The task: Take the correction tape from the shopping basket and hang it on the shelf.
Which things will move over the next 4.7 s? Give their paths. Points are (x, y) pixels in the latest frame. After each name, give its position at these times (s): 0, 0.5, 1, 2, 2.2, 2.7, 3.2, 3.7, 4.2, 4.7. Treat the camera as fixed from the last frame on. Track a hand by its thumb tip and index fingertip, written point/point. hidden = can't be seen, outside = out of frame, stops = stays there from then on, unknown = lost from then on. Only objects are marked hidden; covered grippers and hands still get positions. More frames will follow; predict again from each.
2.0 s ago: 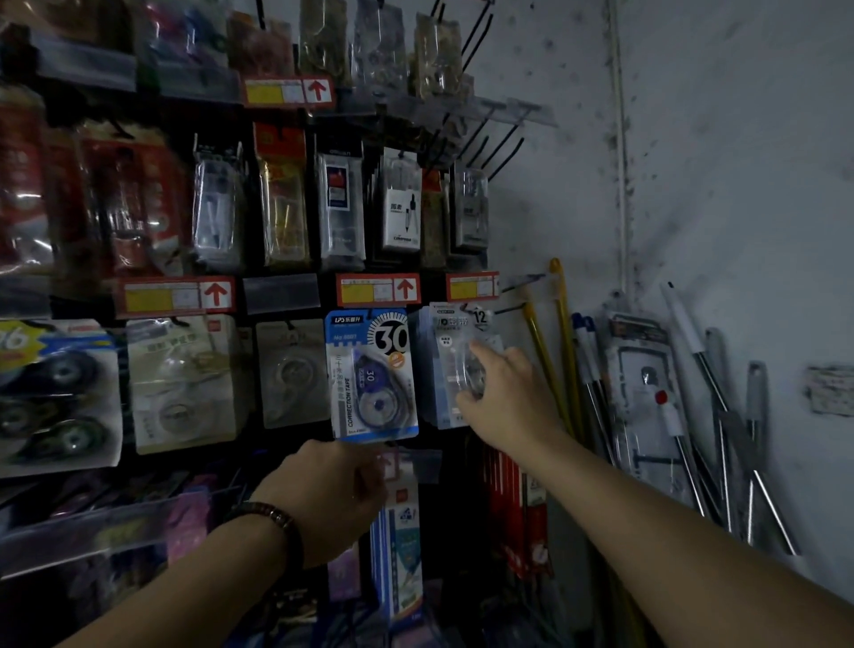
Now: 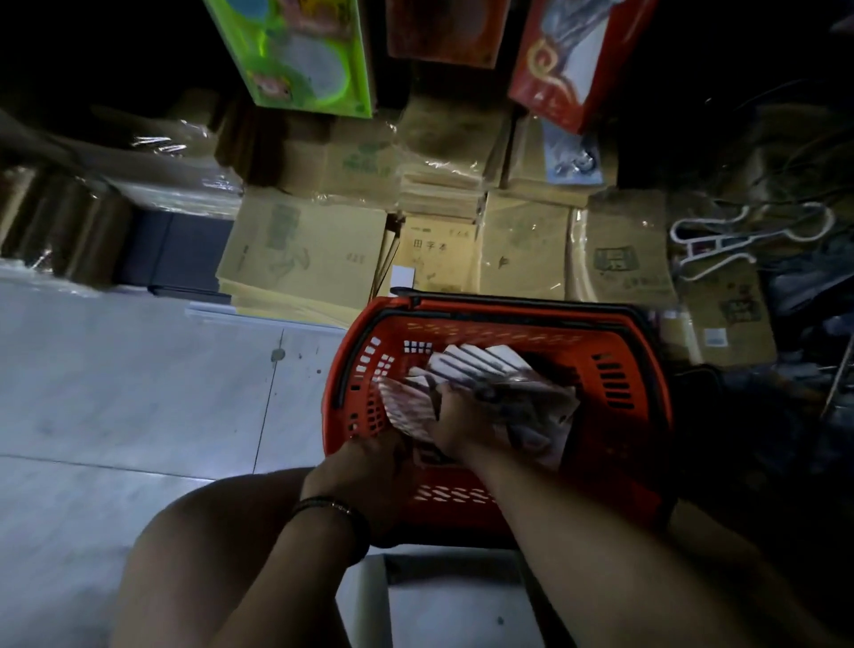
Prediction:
yellow-blue 96 correction tape pack: hidden hidden (425, 409) (745, 524) hidden hidden hidden hidden hidden hidden
yellow-blue 96 correction tape pack: hidden hidden (409, 402) (554, 528) hidden hidden hidden hidden hidden hidden
left hand: (410, 470)/(394, 470) (415, 455)/(415, 448) (412, 450)/(397, 430) (609, 489)/(557, 389) (789, 621)/(642, 391) unknown
right hand: (419, 413)/(434, 398) (402, 397)/(409, 394) (433, 412)/(435, 395) (594, 568)/(684, 375) outside unknown

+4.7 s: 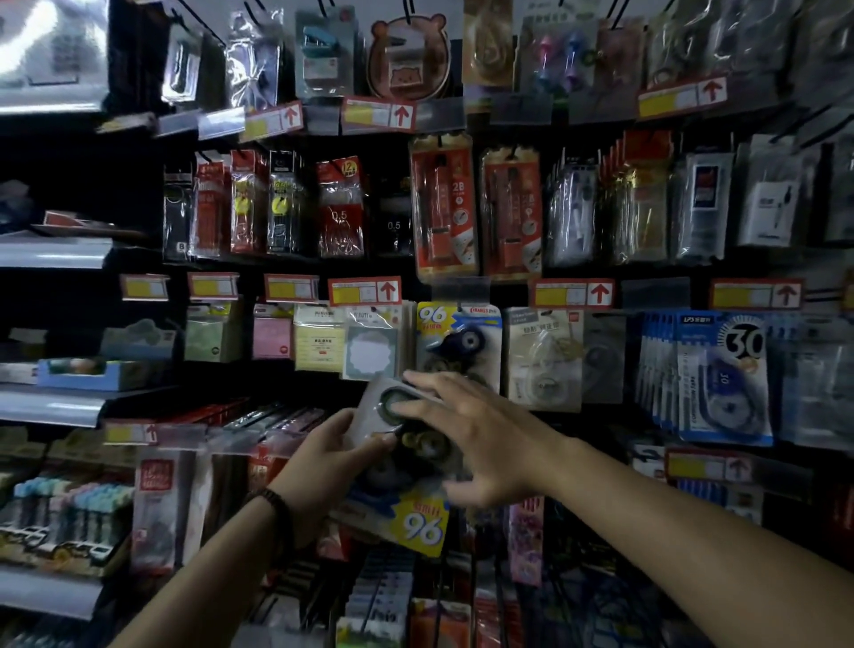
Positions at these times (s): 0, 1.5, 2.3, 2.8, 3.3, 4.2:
yellow-blue 96 correction tape pack: (398, 465) (439, 448) (458, 357) stops
left hand: (390, 436)/(390, 423) (416, 398)/(423, 400) (406, 447)/(402, 436) (420, 478)/(417, 482) outside outside
right hand: (438, 477)/(401, 402) (471, 506)/(440, 403) (476, 423)/(463, 348) (472, 400)/(462, 348) (473, 623)/(478, 598) outside

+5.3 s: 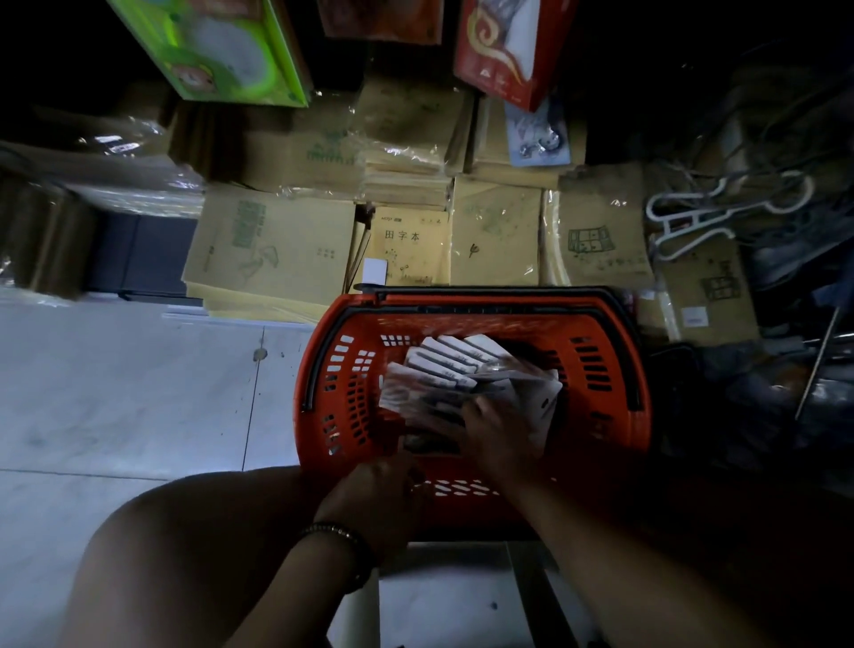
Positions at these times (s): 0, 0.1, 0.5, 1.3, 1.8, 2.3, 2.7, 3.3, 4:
yellow-blue 96 correction tape pack: hidden hidden (417, 440) (507, 616) hidden hidden hidden hidden hidden
left hand: (423, 476)/(422, 475) (426, 470)/(423, 466) (467, 445)/(454, 407) (640, 502)/(578, 389) unknown
right hand: (469, 430)/(467, 426) (458, 424)/(463, 424) (447, 469)/(449, 415) outside unknown

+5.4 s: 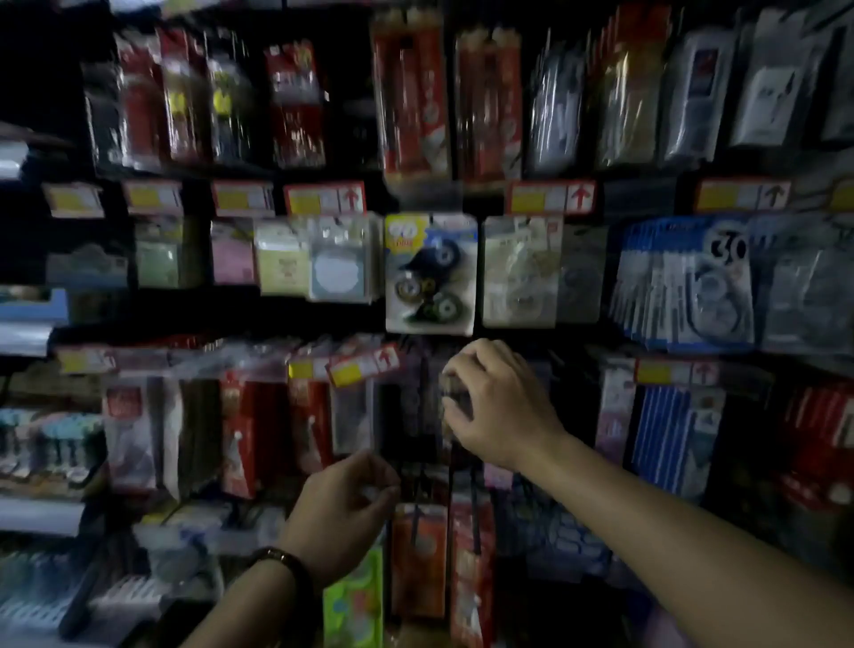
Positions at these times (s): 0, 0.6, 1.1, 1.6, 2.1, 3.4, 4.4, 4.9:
yellow-blue 96 correction tape pack: hidden hidden hidden hidden outside outside (444, 357) (430, 275)
yellow-blue 96 correction tape pack: hidden hidden hidden hidden outside outside (316, 403) (324, 336)
left hand: (393, 490)/(391, 494) outside outside outside outside outside (322, 416)/(304, 393) (326, 344)/(309, 325)
right hand: (444, 400)/(452, 377) outside outside outside outside outside (447, 422)/(440, 331) (437, 338)/(428, 261)

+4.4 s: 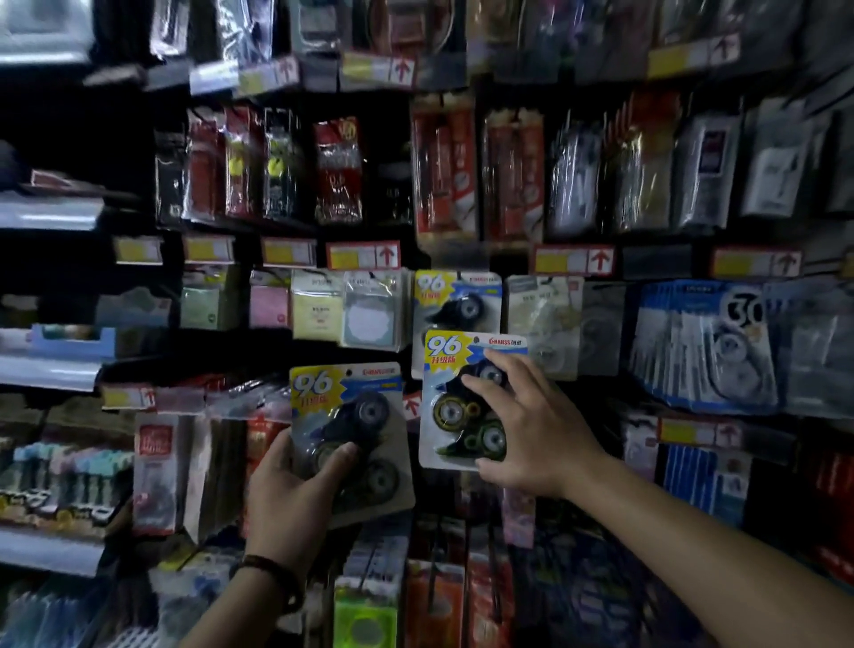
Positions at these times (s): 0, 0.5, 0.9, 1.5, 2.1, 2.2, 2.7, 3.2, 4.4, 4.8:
yellow-blue 96 correction tape pack: (472, 401) (459, 321) (458, 323) (459, 307) hidden hidden hidden hidden hidden hidden
yellow-blue 96 correction tape pack: (351, 442) (359, 387) (369, 388) (415, 389) (459, 335) (459, 333) (458, 327) (454, 308) stops
left hand: (353, 455)/(338, 431) (361, 384)/(345, 366) (368, 384)/(356, 368) (405, 377)/(403, 364) (413, 411)/(399, 392) (404, 417)/(395, 397) (409, 448)/(402, 429) outside outside outside
right hand: (474, 465)/(467, 375) (462, 381)/(456, 307) (448, 371)/(449, 302) (423, 442)/(421, 344) (470, 393)/(463, 315) (470, 391)/(464, 314) (457, 377)/(454, 307) (480, 633)/(482, 612) outside outside

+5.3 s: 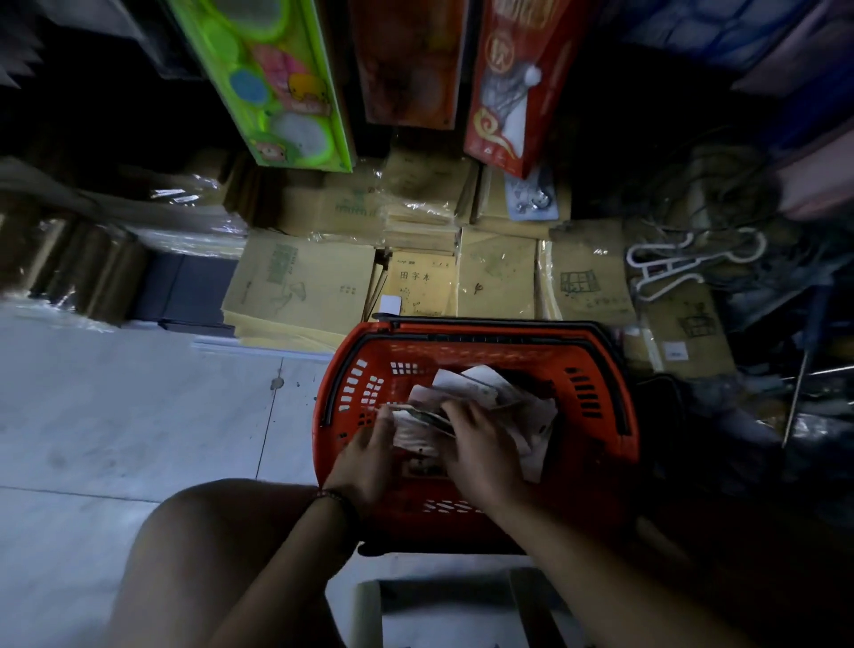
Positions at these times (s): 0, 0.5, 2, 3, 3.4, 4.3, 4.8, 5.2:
yellow-blue 96 correction tape pack: (422, 425) (449, 477) hidden hidden hidden hidden hidden hidden
yellow-blue 96 correction tape pack: (415, 414) (375, 451) hidden hidden hidden hidden hidden hidden
left hand: (389, 402)/(402, 429) (419, 442)/(443, 421) unknown
right hand: (438, 432)/(436, 404) (462, 547)/(454, 469) unknown

